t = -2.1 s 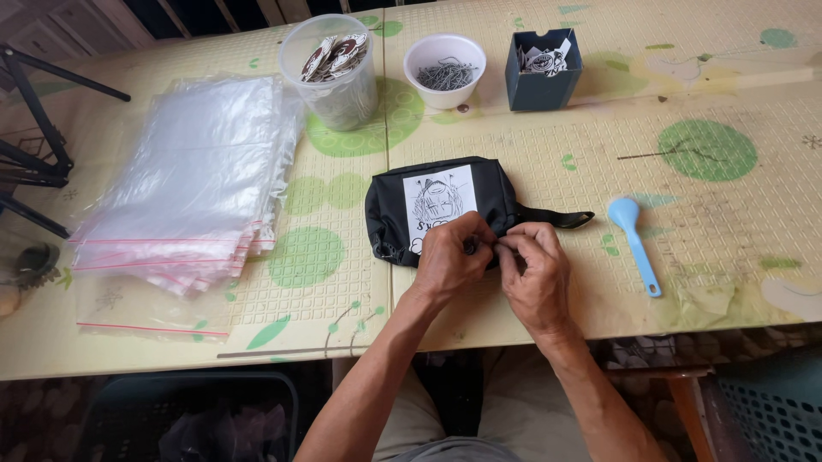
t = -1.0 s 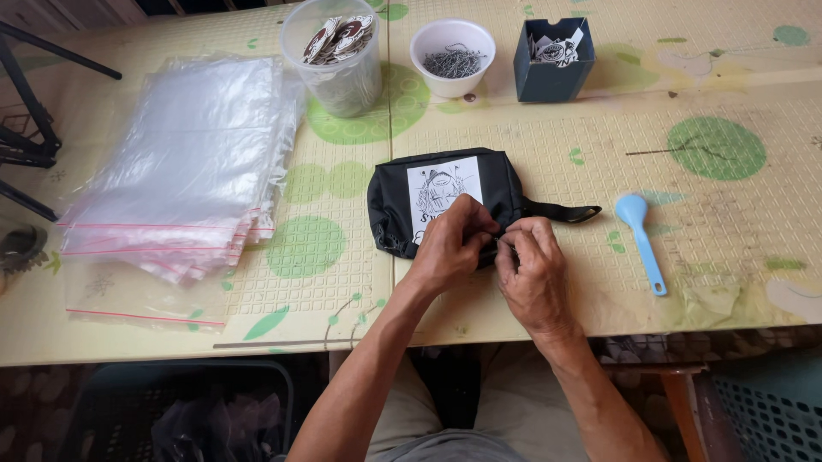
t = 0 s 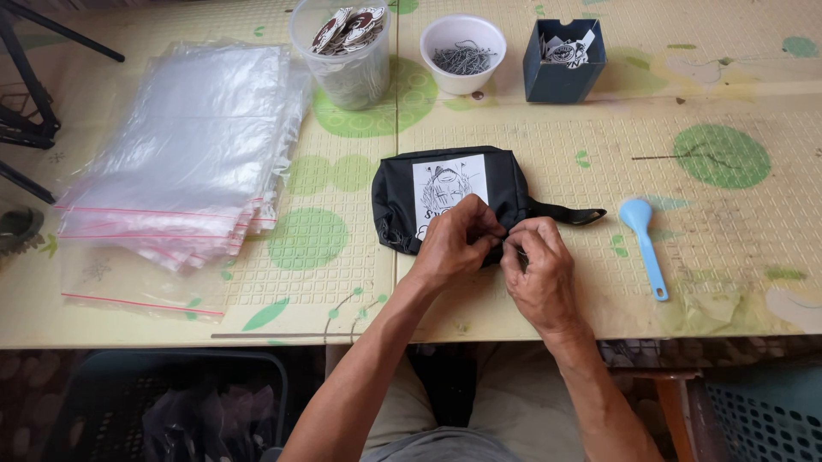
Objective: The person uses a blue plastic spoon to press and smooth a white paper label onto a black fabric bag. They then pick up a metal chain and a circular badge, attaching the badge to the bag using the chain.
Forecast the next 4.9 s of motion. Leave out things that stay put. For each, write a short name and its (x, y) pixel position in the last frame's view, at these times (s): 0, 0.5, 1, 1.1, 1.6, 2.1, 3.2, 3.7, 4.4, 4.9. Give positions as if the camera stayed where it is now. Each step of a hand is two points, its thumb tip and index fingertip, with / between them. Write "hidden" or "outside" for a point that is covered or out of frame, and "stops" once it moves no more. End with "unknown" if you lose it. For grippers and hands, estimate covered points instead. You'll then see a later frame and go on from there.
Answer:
round brown and white badge tag: (424, 232) (423, 233) (423, 233) (423, 234) (424, 235) (423, 235) (422, 235) (423, 234) (475, 238) hidden
small metal chain: (502, 239) (501, 241) (497, 239) (498, 239) (496, 236) (495, 241) (494, 236) (495, 234) (488, 230) (496, 229)
left hand: (495, 242)/(495, 228) (496, 243)/(496, 230) (490, 239)/(491, 230) (489, 239)/(490, 229) (486, 241)/(485, 233) (483, 243)/(485, 235) (478, 240)/(476, 235) (483, 238)/(479, 232) (474, 210)/(476, 203) (490, 235)/(491, 220)
right hand: (510, 241)/(510, 250) (507, 238)/(506, 245) (506, 242)/(504, 248) (506, 243)/(507, 248) (510, 249)/(508, 242) (501, 248)/(499, 244) (500, 244)/(499, 227) stops

